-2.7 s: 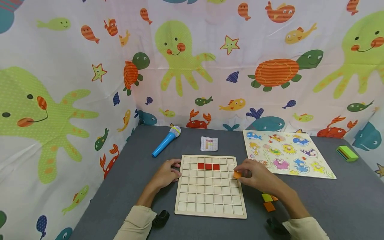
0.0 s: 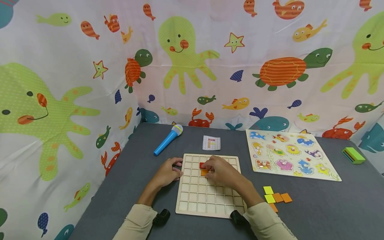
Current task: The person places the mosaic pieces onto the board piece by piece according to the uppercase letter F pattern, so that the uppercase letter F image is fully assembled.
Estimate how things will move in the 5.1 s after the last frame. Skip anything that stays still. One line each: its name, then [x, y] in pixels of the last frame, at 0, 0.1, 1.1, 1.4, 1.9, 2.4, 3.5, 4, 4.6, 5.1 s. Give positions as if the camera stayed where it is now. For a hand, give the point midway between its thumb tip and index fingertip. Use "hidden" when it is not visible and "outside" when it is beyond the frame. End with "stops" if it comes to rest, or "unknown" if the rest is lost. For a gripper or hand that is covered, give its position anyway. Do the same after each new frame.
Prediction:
right hand: [204, 172] [204, 172] [205, 174] [214, 177] [230, 176] [244, 178] [270, 183] [278, 186] [279, 189] [280, 190]

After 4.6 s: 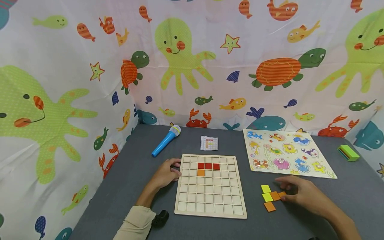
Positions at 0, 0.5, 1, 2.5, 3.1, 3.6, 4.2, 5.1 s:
orange square mosaic tile: [283, 195] [283, 194] [283, 195] [279, 190] [273, 189] [268, 187] [259, 185] [244, 180]
right hand: [277, 188] [277, 188] [278, 190] [276, 188] [270, 188] [265, 187] [256, 185] [242, 180]

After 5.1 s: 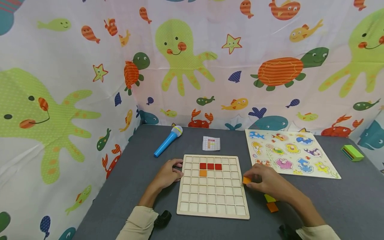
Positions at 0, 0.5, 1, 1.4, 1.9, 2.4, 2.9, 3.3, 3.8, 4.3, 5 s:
orange square mosaic tile: [247, 180] [237, 179] [225, 179] [216, 180] [209, 181] [204, 179] stops
right hand: [244, 180] [234, 179] [224, 179] [216, 180] [209, 180] [203, 179] [203, 180] [203, 181] [210, 180] [225, 180] [245, 183]

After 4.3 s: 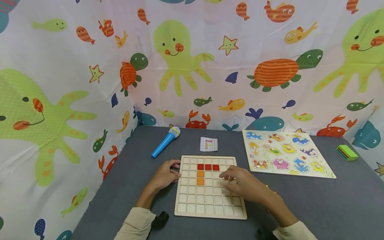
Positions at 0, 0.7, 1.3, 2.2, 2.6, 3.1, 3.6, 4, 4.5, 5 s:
orange square mosaic tile: [274, 196] [274, 196] [274, 196] [274, 196] [274, 196] [274, 197] [275, 198] [275, 195] [268, 191] [259, 191]
right hand: [223, 180] [242, 184] [255, 185] [267, 192] [267, 192] [270, 195] [273, 195] [273, 193] [266, 191] [257, 190]

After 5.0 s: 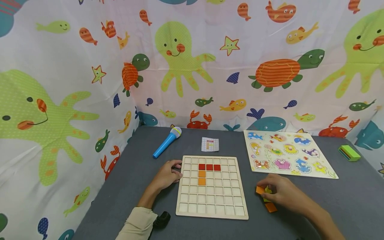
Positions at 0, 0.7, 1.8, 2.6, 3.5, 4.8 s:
orange square mosaic tile: [260, 191] [245, 189] [223, 185] [210, 188] [202, 189] [202, 190]
right hand: [258, 190] [243, 188] [222, 185] [209, 187] [202, 188] [217, 186]

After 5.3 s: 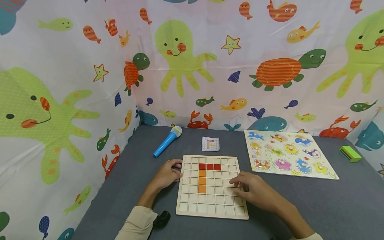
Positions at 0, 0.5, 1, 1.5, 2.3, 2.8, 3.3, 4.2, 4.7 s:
orange square mosaic tile: [272, 207] [272, 207] [272, 207] [272, 207] [271, 209] [272, 208] [266, 203] [242, 194] [231, 196]
right hand: [232, 187] [246, 192] [257, 195] [261, 196] [269, 204] [270, 205] [264, 202] [240, 193] [229, 195]

